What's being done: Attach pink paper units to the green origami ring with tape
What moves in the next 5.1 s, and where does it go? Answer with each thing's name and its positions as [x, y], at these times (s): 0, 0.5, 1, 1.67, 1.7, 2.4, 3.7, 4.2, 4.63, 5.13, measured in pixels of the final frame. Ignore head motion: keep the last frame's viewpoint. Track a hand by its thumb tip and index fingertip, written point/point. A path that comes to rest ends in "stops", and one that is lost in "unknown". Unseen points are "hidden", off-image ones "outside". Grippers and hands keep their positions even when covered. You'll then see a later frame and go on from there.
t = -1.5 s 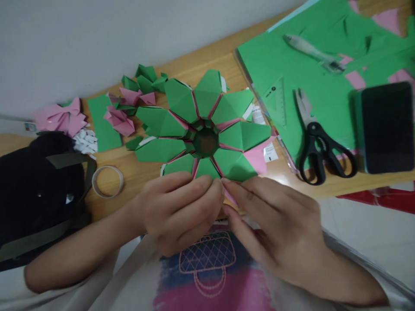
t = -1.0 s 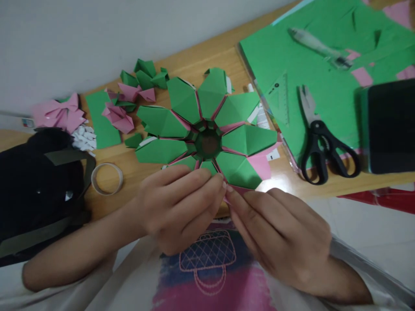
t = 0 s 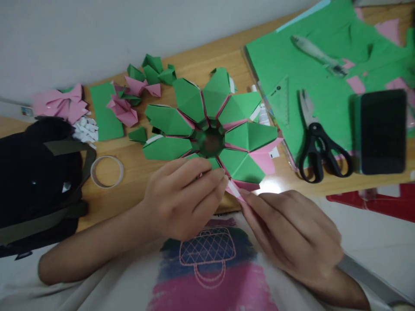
green origami ring: [209, 138] [206, 147] [206, 144] [209, 139] [209, 140] [214, 143] [215, 145] [204, 164] [191, 172] [188, 173]
folded pink paper unit: [237, 194] [251, 187] [251, 185] [248, 188] [248, 189] [254, 190] [256, 191] [253, 185] [245, 155] [248, 157]
white tape backing strip: [233, 187] hidden hidden [245, 184] [245, 184] [245, 187] [241, 187] hidden hidden hidden
left hand: [223, 190]/[226, 187] [222, 217]/[218, 200] [253, 225]/[241, 186] [254, 214]/[243, 187] [253, 214]/[242, 187] [242, 195]/[243, 194] [224, 181]/[228, 174] [215, 205]/[200, 186] [213, 198]/[205, 185] [232, 165]/[233, 172]
right hand: [245, 203]/[243, 199] [254, 186]/[251, 187] [251, 182]/[250, 189] [250, 189]/[240, 183] [250, 190]/[240, 184] [256, 202]/[254, 204] [256, 207]/[272, 201] [246, 181]/[242, 162] [267, 136]/[265, 160] [249, 164]/[244, 174]

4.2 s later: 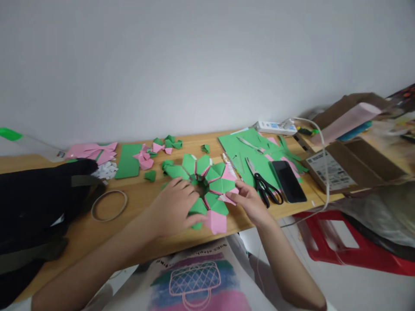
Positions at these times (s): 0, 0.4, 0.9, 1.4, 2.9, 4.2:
green origami ring: [201, 187] [193, 192] [190, 194] [189, 192] [190, 189] [193, 196]
folded pink paper unit: [228, 197] [222, 180] stops
white tape backing strip: hidden hidden hidden [221, 188] [207, 180] hidden
left hand: [207, 216]/[196, 206] [206, 206]/[200, 202] [216, 187]/[217, 192] [216, 184]/[215, 194] [198, 182]/[195, 188] [106, 155]/[85, 165]
right hand: [224, 192]/[222, 186] [230, 170]/[233, 185] [225, 184]/[223, 193] [225, 187]/[227, 193] [227, 189]/[227, 194] [226, 189]/[229, 190]

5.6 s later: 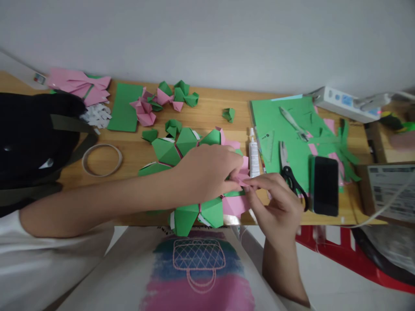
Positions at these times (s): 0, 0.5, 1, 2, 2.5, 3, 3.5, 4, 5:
green origami ring: [193, 180] [193, 180] [192, 178] [195, 179] [192, 173] [186, 167] [187, 168] [192, 169] [192, 168]
folded pink paper unit: [241, 176] [241, 176] [239, 176] [239, 179] [237, 181] [231, 180] [228, 189] stops
left hand: [238, 185]/[229, 180] [232, 178]/[223, 172] unknown
right hand: [247, 187]/[243, 185] [248, 188]/[245, 186] [242, 186]/[239, 178] [243, 190]/[236, 189] [255, 187]/[253, 179] [228, 187]/[227, 186] [233, 187]/[228, 192] [234, 190]/[227, 198] [233, 191]/[228, 203]

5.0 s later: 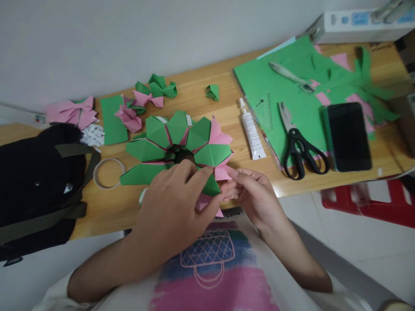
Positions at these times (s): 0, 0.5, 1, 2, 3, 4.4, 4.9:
left hand: [217, 191]/[211, 173] [218, 189]/[210, 175] [215, 185]/[209, 174] [218, 191]/[207, 179] [216, 194]/[209, 181] [217, 194]/[209, 181] [216, 195]/[210, 185]
right hand: [227, 170]/[226, 184] [229, 173]/[226, 186] [217, 180]/[215, 182] [215, 188]/[218, 189] [216, 189]/[220, 187] [213, 190]/[217, 186] [212, 189]/[214, 182]

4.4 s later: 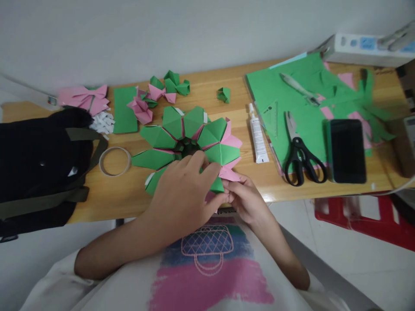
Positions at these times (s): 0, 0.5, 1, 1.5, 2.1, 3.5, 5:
folded pink paper unit: [230, 173] [231, 176] [228, 176] [229, 175] [229, 176] [232, 176] [237, 168]
left hand: [221, 190]/[215, 178] [220, 191]/[215, 181] [218, 187]/[215, 177] [217, 187]/[217, 178] [218, 188]/[217, 179] [221, 189]/[216, 177] [232, 187]/[219, 172]
right hand: [219, 186]/[222, 183] [218, 185]/[219, 179] [232, 177]/[227, 183] [230, 174]/[233, 181] [229, 177]/[229, 181] [225, 173]/[228, 183] [234, 170]/[227, 173]

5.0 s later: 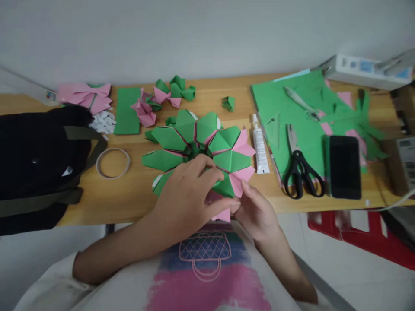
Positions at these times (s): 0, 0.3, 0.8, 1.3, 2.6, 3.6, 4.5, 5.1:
green origami ring: [196, 156] [205, 162] [204, 161] [215, 158] [217, 160] [216, 162] [215, 164] [200, 158]
folded pink paper unit: [241, 180] [254, 175] [255, 168] [261, 144] [267, 143] [266, 140] [235, 143] [223, 140]
left hand: [234, 198]/[222, 182] [244, 216]/[233, 183] [241, 239]/[238, 205] [160, 173]/[169, 166] [238, 201]/[244, 164] [237, 195]/[243, 165] [224, 165]/[227, 163] [224, 189]/[224, 173]
right hand: [238, 182]/[230, 183] [249, 189]/[241, 189] [244, 174]/[255, 201] [252, 155]/[257, 174] [287, 132]/[264, 139] [258, 147]/[260, 146] [241, 150]/[241, 158] [229, 147]/[232, 156]

